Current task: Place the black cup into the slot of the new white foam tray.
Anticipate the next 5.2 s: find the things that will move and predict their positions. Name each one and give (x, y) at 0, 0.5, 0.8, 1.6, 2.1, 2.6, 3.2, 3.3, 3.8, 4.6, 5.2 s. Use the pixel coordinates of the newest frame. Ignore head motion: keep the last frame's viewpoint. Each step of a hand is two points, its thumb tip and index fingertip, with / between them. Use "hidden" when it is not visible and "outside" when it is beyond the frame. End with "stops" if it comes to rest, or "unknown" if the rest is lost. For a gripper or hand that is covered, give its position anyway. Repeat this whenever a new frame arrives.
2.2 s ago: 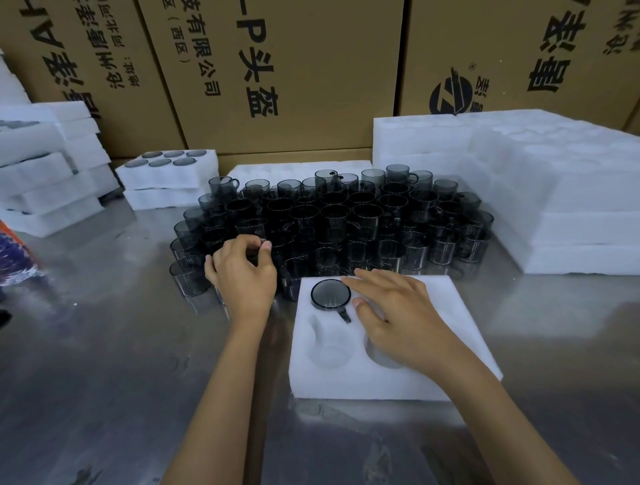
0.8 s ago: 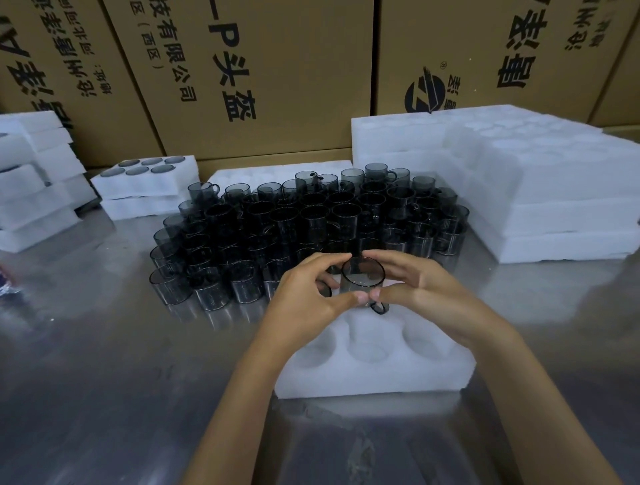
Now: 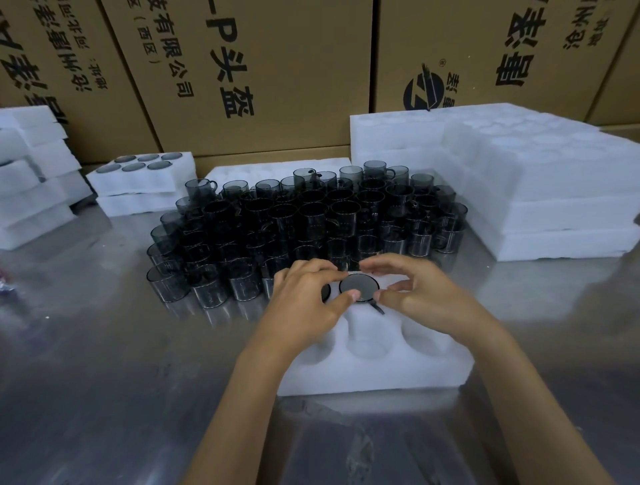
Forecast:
white foam tray: (370, 333) (361, 330) (341, 329) stops
black glass cup: (314, 291) (308, 290) (289, 289) stops
black glass cup: (359, 288) (354, 289) (336, 287) stops
black glass cup: hidden hidden hidden (321, 212) (369, 240) (354, 240) (366, 245) (379, 258) (386, 283) stops
left hand: (357, 288)/(349, 269) (322, 280)/(343, 268) (311, 277)/(328, 267) (319, 220)/(318, 217) (353, 265)/(359, 258) (345, 266)/(336, 207) (369, 270)/(352, 221) (381, 281)/(366, 229) (384, 287)/(374, 250) (381, 286)/(375, 257) (270, 232)/(259, 223)
right hand: (373, 294)/(358, 265) (409, 272)/(402, 272) (393, 268)/(386, 266) (408, 267)/(397, 269) (387, 248)/(383, 252) (364, 255)/(363, 266) (387, 252)/(383, 275) (408, 239)/(401, 275) (392, 264)/(392, 269) (390, 266)/(384, 274) (401, 270)/(387, 278)

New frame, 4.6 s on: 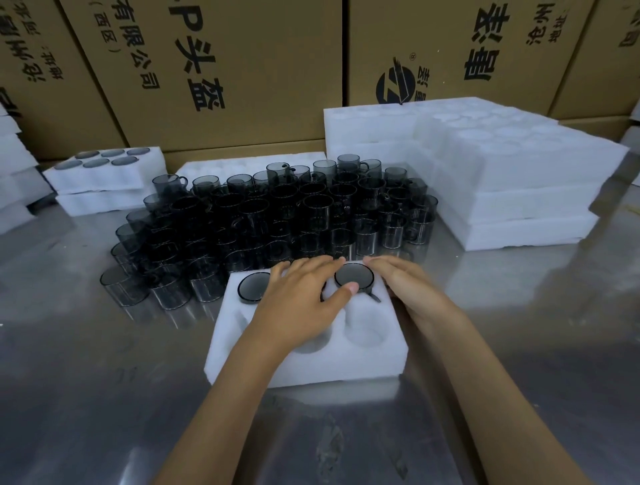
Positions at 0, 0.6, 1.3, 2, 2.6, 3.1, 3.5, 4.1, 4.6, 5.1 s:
black glass cup: hidden (254, 218) (305, 235) (341, 272) (363, 299) (367, 313) (371, 315) (367, 318) (367, 324) (366, 324)
left hand: (351, 279)/(346, 250) (240, 228)/(230, 219) (271, 230)/(280, 228) (311, 264)/(323, 247) (333, 278)/(345, 269) (338, 291)/(352, 276) (363, 301)/(366, 280) (364, 315)/(369, 297) (366, 323)/(356, 263) (361, 317)/(353, 269)
right hand: (361, 258)/(356, 267) (373, 262)/(359, 271) (385, 237)/(374, 239) (351, 251)/(345, 243) (360, 270)/(381, 291) (366, 294)/(366, 291) (371, 295)/(372, 289) (361, 284)/(363, 262) (359, 299)/(359, 258) (356, 298)/(357, 269)

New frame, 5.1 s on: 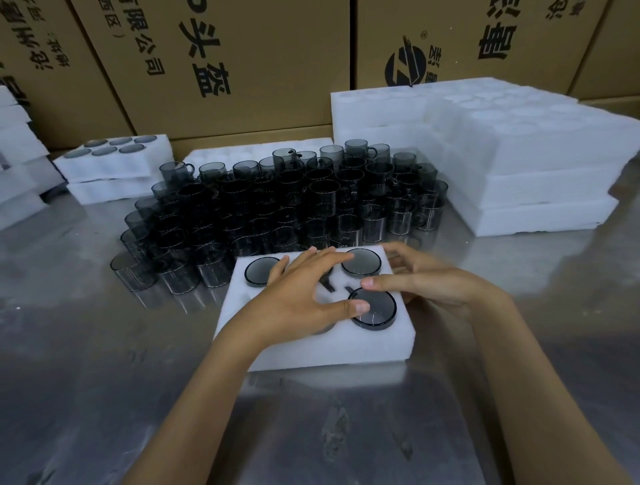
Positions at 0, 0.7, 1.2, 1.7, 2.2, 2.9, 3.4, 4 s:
black glass cup: hidden (326, 197) (336, 214) (332, 240) (311, 306) (314, 313) stops
left hand: (367, 301)/(360, 254) (330, 206)/(329, 199) (338, 239)/(337, 234) (351, 250)/(326, 209) (310, 273)/(307, 276) (315, 298)/(305, 254) (317, 293)/(302, 259) (321, 285)/(303, 255)
right hand: (362, 282)/(364, 254) (394, 239)/(385, 252) (361, 220)/(363, 205) (344, 233)/(345, 217) (304, 291)/(303, 294) (313, 293)/(322, 241) (348, 243)/(354, 224) (345, 194)/(348, 185)

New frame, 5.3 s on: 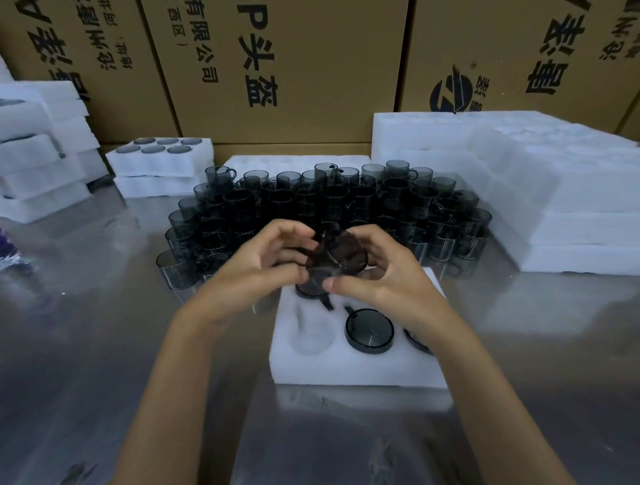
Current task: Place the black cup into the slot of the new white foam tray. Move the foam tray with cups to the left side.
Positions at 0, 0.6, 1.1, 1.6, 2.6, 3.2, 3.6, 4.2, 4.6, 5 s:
white foam tray: (365, 326) (365, 326) (365, 326) (365, 326) (371, 324) (367, 227) (395, 200) (184, 107) (165, 135) (164, 136)
black glass cup: (316, 283) (316, 283) (316, 283) (316, 283) (316, 280) (297, 209) (328, 164) (145, 102) (141, 129) (138, 129)
black glass cup: (361, 284) (361, 284) (361, 284) (361, 284) (365, 283) (346, 188) (386, 155) (170, 89) (153, 121) (151, 121)
black glass cup: (412, 286) (412, 286) (412, 286) (412, 286) (415, 284) (394, 166) (444, 146) (193, 77) (164, 113) (164, 114)
black glass cup: (426, 332) (426, 332) (426, 332) (426, 332) (431, 332) (427, 205) (467, 206) (223, 83) (192, 114) (191, 114)
black glass cup: (369, 330) (369, 330) (369, 330) (369, 330) (370, 328) (369, 230) (402, 216) (202, 97) (183, 122) (182, 122)
black glass cup: (340, 256) (312, 325) (313, 327) (312, 329) (312, 327) (315, 256) (340, 229) (178, 112) (173, 130) (171, 130)
left hand: (310, 274)/(316, 236) (313, 283)/(311, 274) (308, 287)/(306, 269) (311, 308)/(304, 264) (312, 323)/(308, 253) (308, 249)/(269, 195) (332, 235)/(301, 185) (184, 114)/(141, 138) (180, 127)/(137, 164) unknown
right hand: (321, 281)/(334, 244) (307, 307)/(310, 300) (314, 303)/(315, 276) (314, 294)/(318, 267) (412, 264)/(413, 278) (483, 212)/(414, 227) (455, 233)/(434, 231) (443, 241)/(429, 248) (432, 239)/(418, 247) (426, 246)/(411, 257)

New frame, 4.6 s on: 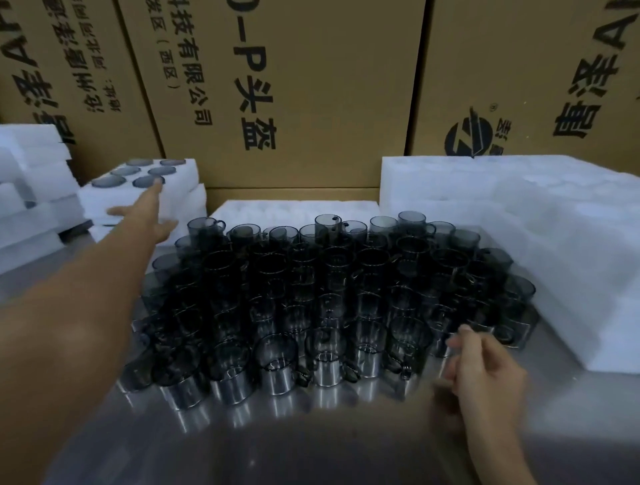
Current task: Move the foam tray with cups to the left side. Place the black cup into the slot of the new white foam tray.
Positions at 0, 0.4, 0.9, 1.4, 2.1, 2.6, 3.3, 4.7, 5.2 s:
white foam tray: (605, 230) (605, 230) (605, 230) (605, 230) (492, 268) (444, 414) (448, 435) outside outside
black glass cup: hidden hidden hidden hidden hidden hidden (484, 288) (380, 424) (379, 423)
right hand: (467, 328)/(448, 338) (458, 335)/(439, 351) (457, 342)/(439, 354) (545, 297)/(542, 259) (460, 378)/(452, 329) outside (471, 283)/(474, 282) (410, 416)/(412, 453) (406, 412)/(392, 374)

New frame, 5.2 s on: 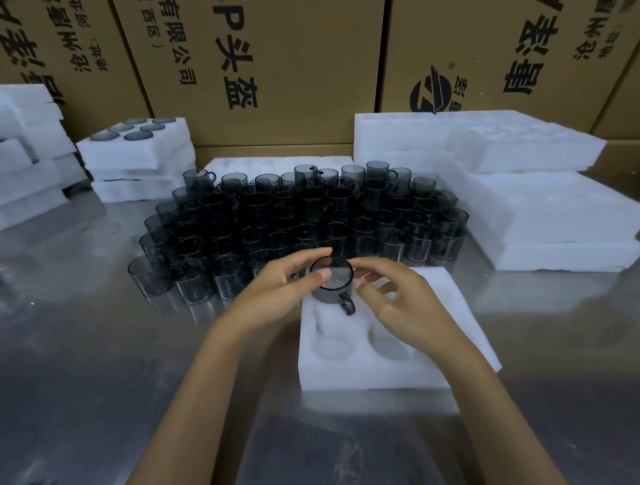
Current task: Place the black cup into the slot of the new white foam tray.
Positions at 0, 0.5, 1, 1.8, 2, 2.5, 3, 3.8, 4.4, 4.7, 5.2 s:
black glass cup: hidden hidden hidden (342, 193) (359, 203) (379, 245) (389, 247) (380, 289) (381, 291) (382, 292) (376, 291)
black glass cup: hidden hidden hidden hidden hidden hidden hidden hidden hidden (307, 208) (331, 213)
left hand: (328, 268)/(334, 246) (319, 276)/(325, 257) (320, 281)/(328, 268) (340, 208)/(340, 200) (353, 211)/(352, 210) (389, 256)/(356, 205) (380, 270)/(375, 219) (381, 296)/(373, 262) (361, 278)/(367, 262) (314, 212)/(314, 192) (337, 219)/(338, 215)
right hand: (353, 282)/(344, 257) (349, 283)/(341, 260) (348, 291)/(340, 268) (353, 284)/(341, 269) (360, 277)/(353, 252) (375, 271)/(387, 233) (385, 282)/(385, 235) (389, 288)/(382, 270) (387, 281)/(381, 274) (385, 276)/(382, 279) (425, 259)/(416, 255)

